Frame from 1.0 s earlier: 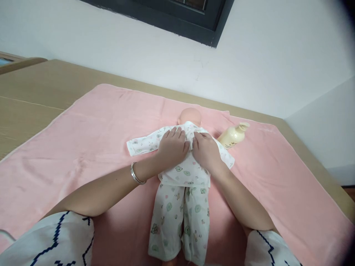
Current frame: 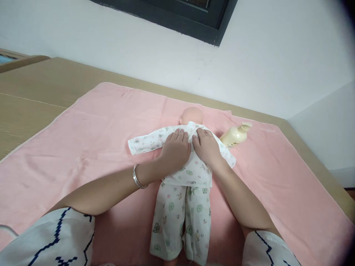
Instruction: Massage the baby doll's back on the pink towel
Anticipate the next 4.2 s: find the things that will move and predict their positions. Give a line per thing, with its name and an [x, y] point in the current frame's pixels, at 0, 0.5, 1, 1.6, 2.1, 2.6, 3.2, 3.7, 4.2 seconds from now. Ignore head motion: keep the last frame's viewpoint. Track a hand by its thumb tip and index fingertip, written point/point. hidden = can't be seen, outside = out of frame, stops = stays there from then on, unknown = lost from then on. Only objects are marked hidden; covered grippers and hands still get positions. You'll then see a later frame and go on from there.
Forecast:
left hand: [190, 142]/[187, 133] [189, 141]/[187, 131] [185, 133]/[186, 128] [187, 135]/[186, 130] [190, 141]/[189, 129] [190, 142]/[189, 131] [189, 139]/[189, 128] stops
right hand: [195, 136]/[194, 137] [194, 135]/[193, 133] [191, 143]/[192, 134] [193, 140]/[191, 136] [195, 136]/[193, 131] [193, 136]/[192, 132] [194, 134]/[192, 126] [195, 136]/[196, 129] [195, 136]/[195, 138]

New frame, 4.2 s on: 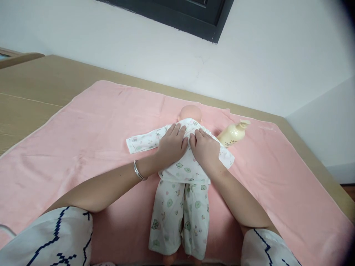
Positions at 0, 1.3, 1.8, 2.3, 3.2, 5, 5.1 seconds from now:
left hand: [186, 138]/[185, 127] [182, 138]/[184, 125] [183, 138]/[184, 126] [218, 128]/[223, 123] [201, 169]/[216, 161] unknown
right hand: [193, 134]/[193, 136] [192, 136]/[192, 123] [189, 139]/[186, 127] [246, 125]/[246, 114] [228, 175]/[233, 143] [186, 179]/[186, 141] [182, 164]/[191, 126]

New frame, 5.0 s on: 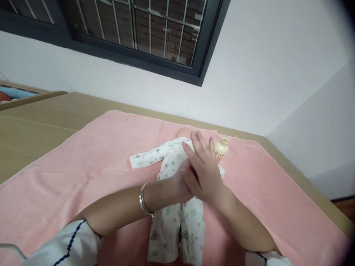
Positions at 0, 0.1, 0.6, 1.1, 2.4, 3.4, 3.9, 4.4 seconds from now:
baby doll in white patterned pajamas: [174, 166] [174, 166] [181, 178] stops
right hand: [181, 173]/[180, 145] [179, 166]/[183, 138] [180, 154]/[177, 146] [181, 153]/[185, 144] [188, 153]/[187, 154] [188, 150]/[189, 143] stops

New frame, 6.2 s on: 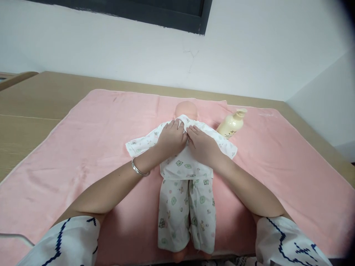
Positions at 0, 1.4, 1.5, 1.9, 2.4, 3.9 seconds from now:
left hand: [184, 133]/[184, 128] [186, 134]/[185, 125] [185, 134]/[184, 123] [184, 133]/[184, 123] [180, 130]/[181, 122] [228, 133]/[233, 140]
right hand: [190, 138]/[186, 128] [190, 131]/[190, 122] [190, 134]/[190, 124] [190, 131]/[188, 121] [187, 134]/[184, 122] [245, 132]/[237, 114]

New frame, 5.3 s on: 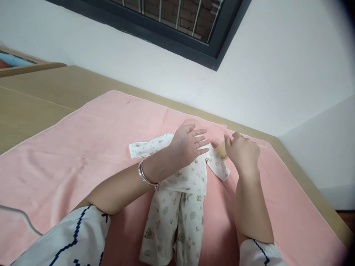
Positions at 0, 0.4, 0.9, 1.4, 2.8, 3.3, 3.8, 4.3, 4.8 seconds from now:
left hand: [194, 125]/[207, 131] [174, 110]/[190, 111] [172, 108]/[189, 108] [187, 123]/[198, 121] unknown
right hand: [228, 137]/[232, 140] [221, 130]/[223, 137] [234, 135]/[234, 141] [231, 136]/[236, 130] unknown

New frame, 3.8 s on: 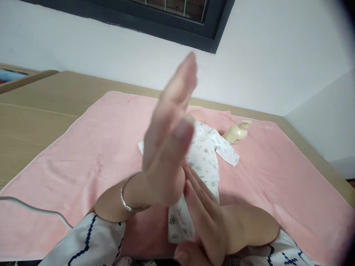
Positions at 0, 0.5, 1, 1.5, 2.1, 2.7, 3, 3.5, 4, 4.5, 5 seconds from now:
baby doll in white patterned pajamas: [200, 167] [194, 166] stops
left hand: [159, 119]/[190, 61] [193, 122]/[198, 123] [191, 128]/[195, 124] [192, 128]/[195, 125] [193, 131]/[195, 126] [196, 135]/[194, 126] [194, 133]/[193, 126] [194, 133]/[194, 127] [195, 135]/[195, 136] [195, 134]/[192, 132] [193, 134]/[194, 134]

